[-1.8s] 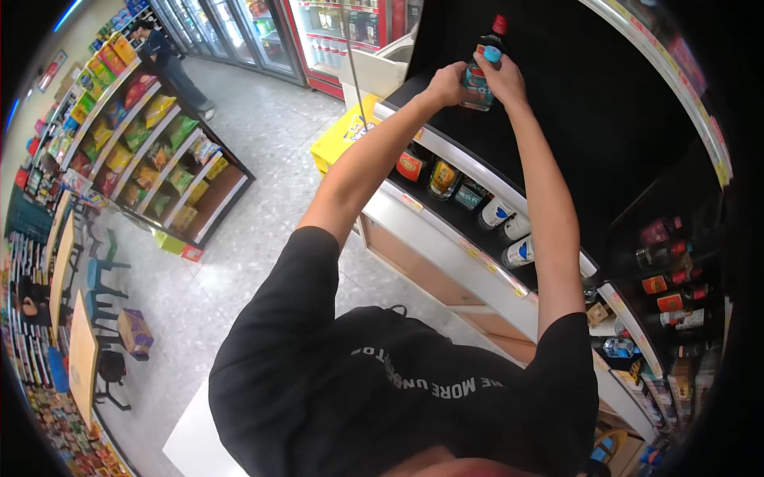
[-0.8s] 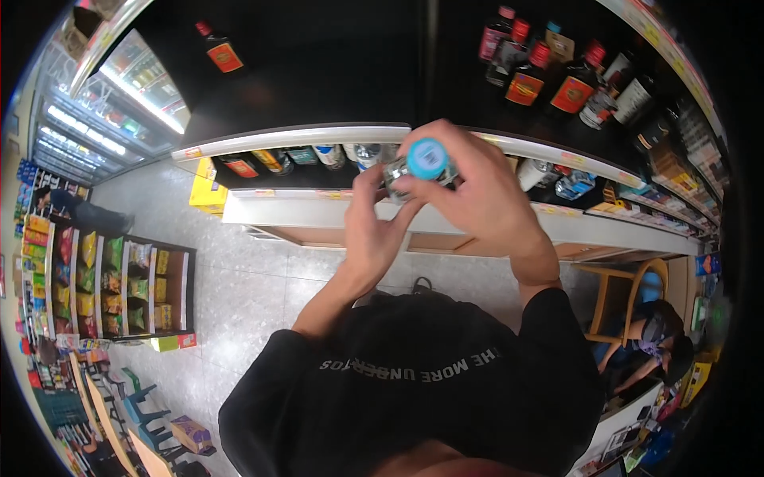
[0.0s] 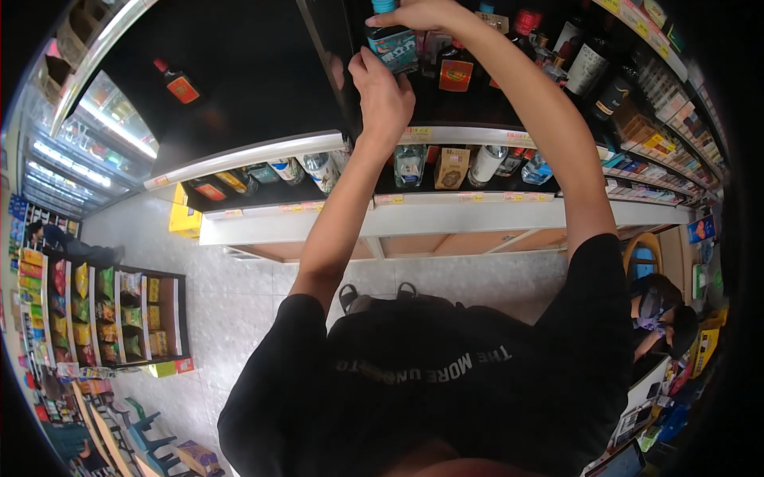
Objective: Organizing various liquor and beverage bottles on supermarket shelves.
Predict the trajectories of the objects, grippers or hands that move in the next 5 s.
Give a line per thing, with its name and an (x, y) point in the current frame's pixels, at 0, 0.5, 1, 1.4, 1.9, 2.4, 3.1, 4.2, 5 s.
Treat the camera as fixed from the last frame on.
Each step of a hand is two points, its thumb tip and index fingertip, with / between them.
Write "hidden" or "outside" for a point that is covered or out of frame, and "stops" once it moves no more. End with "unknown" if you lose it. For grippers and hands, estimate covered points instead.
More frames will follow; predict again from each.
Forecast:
blue-capped bottle with teal label: (393, 43) (485, 33) (395, 37) (381, 41) stops
red-capped dark bottle with orange label: (179, 85) (179, 85) (179, 85) (179, 85) (179, 85) (179, 85) (179, 85) (202, 81) (282, 199)
left hand: (401, 77)/(364, 48) (424, 66)/(382, 34) (410, 63)/(375, 36) (401, 71)/(355, 43) (437, 130)/(413, 81) (343, 192)/(336, 172) (176, 124)/(163, 114) (223, 93)/(210, 87) (309, 223)/(275, 200)
right hand: (371, 26)/(393, 20) (378, 12)/outside (376, 16)/(390, 10) (368, 25)/(379, 24) (417, 40)/(412, 17) (316, 181)/(309, 178) (187, 85)/(192, 68) (179, 66)/(189, 66) (265, 210)/(269, 166)

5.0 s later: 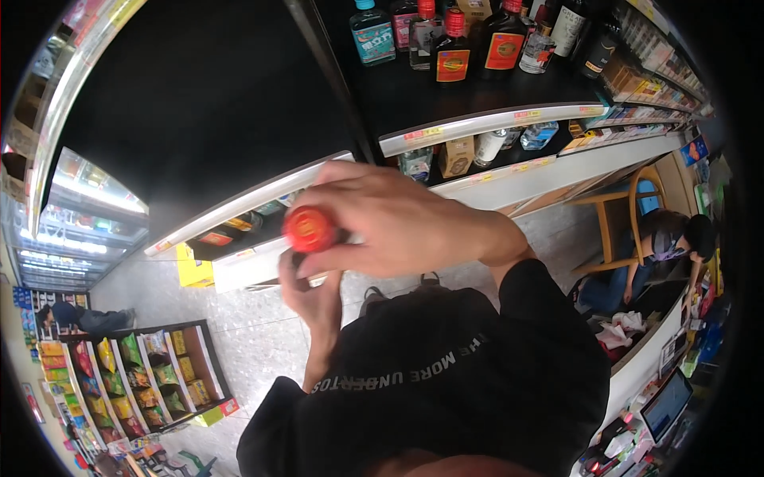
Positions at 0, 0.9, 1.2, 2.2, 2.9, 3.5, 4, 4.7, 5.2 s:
red-capped dark bottle with orange label: (314, 242) (399, 57) (389, 56) (400, 52) stops
brown paper-wrapped liquor bottle: hidden hidden hidden hidden (16, 177) (16, 177) (16, 177) (16, 177) (24, 156)
left hand: (341, 253)/(297, 238) (397, 107)/(367, 73) (389, 104)/(361, 72) (402, 106)/(368, 71) (438, 208)/(421, 181) (398, 287)/(386, 266) (339, 346)/(330, 338) (74, 263)/(52, 259) (27, 171)/(18, 173)
right hand: (310, 267)/(299, 216) (371, 18)/(391, 15) (360, 21)/(383, 17) (397, 18)/outside (422, 200)/(416, 169) (371, 280)/(362, 272) (299, 364)/(294, 357) unknown

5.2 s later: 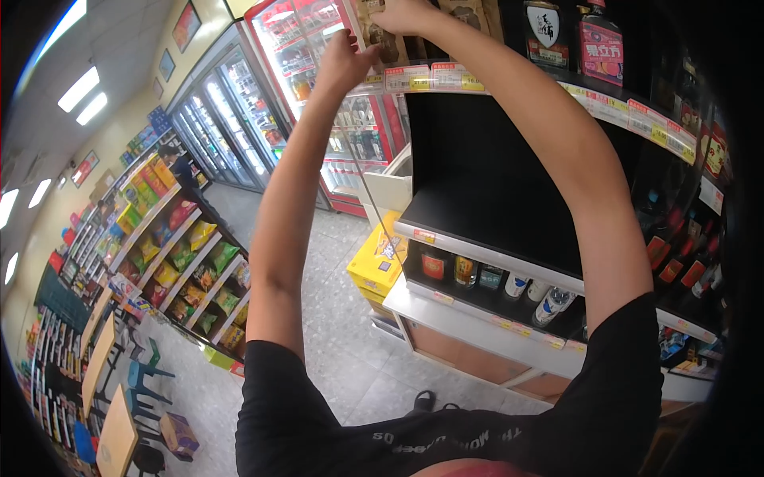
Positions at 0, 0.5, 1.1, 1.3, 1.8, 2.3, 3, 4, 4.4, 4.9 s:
brown paper-wrapped liquor bottle: (381, 33) (392, 44) (408, 121) (415, 164) (449, 154) (450, 151) (452, 152) (429, 147) stops
left hand: (378, 47)/(353, 35) (398, 50)/(391, 47) (383, 81)/(335, 45) (425, 201)/(400, 147) (460, 169)/(449, 155) (447, 170)/(443, 153) (447, 173)/(444, 160) (439, 287)/(432, 259) (413, 66)/(391, 34) (479, 56)/(459, 34)
right hand: (370, 15)/outside (372, 38)/(381, 24) unknown

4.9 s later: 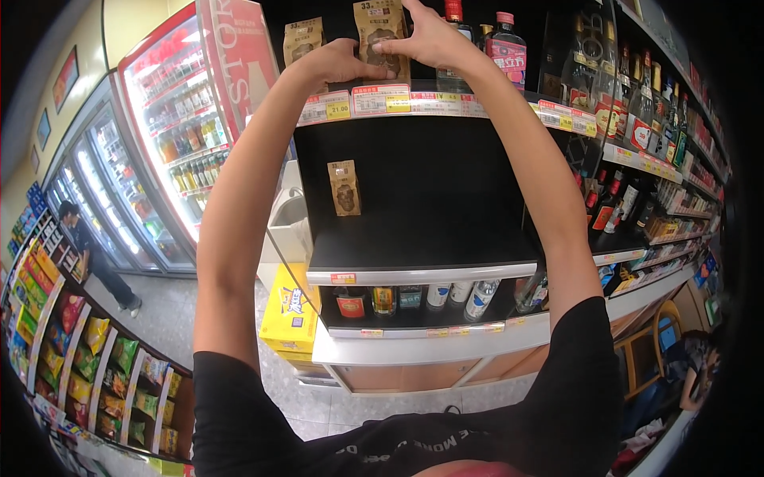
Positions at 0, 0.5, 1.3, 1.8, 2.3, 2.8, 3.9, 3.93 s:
brown paper-wrapped liquor bottle: (382, 39) (381, 61) (383, 191) (349, 212) (342, 214) stops
left hand: (388, 80)/(361, 61) (388, 68)/(365, 26) (369, 226)/(357, 170) (352, 230)/(339, 206) (344, 235)/(334, 214) (345, 237)/(332, 214) (410, 308)/(405, 286) (410, 300)/(406, 277)
right hand: (378, 48)/outside (389, 44)/outside (384, 228)/(400, 159) (348, 224)/(349, 169) (344, 229)/(341, 174) (348, 227)/(355, 174) (403, 308)/(400, 282) (406, 299)/(402, 272)

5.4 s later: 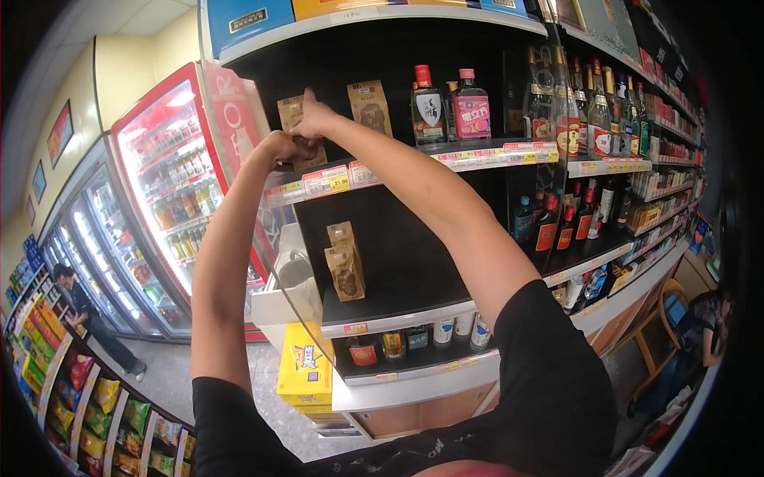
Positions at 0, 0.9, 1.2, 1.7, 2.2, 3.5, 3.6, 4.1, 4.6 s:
brown paper-wrapped liquor bottle: (301, 131) (359, 263) (418, 289) (416, 248) (382, 234) stops
left hand: (314, 159)/(306, 148) (337, 269)/(312, 229) (416, 315)/(385, 280) (418, 270)/(398, 248) (385, 257)/(377, 245) (370, 238)/(372, 205) (358, 219)/(360, 192) (356, 118)/(331, 104) (385, 129)/(365, 120)
right hand: (290, 134)/(312, 87) (363, 291)/(401, 264) (416, 312)/(438, 264) (414, 261)/(421, 235) (382, 245)/(388, 222) (423, 272)/(409, 257) (424, 269)/(408, 254) (379, 111)/(373, 87) (393, 100)/(379, 70)

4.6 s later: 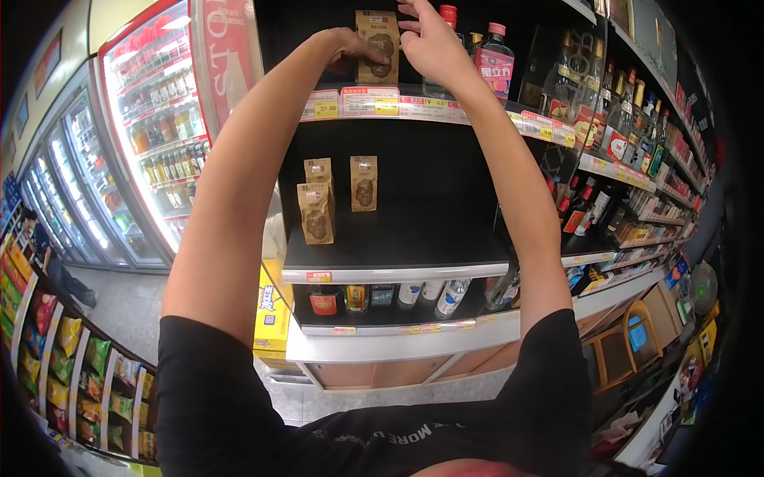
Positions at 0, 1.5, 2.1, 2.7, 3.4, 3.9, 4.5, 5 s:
brown paper-wrapped liquor bottle: (377, 48) (376, 206) (365, 212) stops
left hand: (389, 65)/(368, 53) (380, 225)/(356, 191) (373, 226)/(350, 202) (363, 252)/(346, 220) (362, 331)/(366, 320) (354, 349)/(355, 335) (402, 348)/(402, 335) (398, 354)/(400, 338)
right hand: (406, 32)/outside (377, 209)/(384, 188) (366, 211)/(374, 193) (399, 242)/(398, 229) (361, 331)/(355, 326) (348, 361)/(344, 355) (407, 357)/(403, 353) (402, 358)/(399, 353)

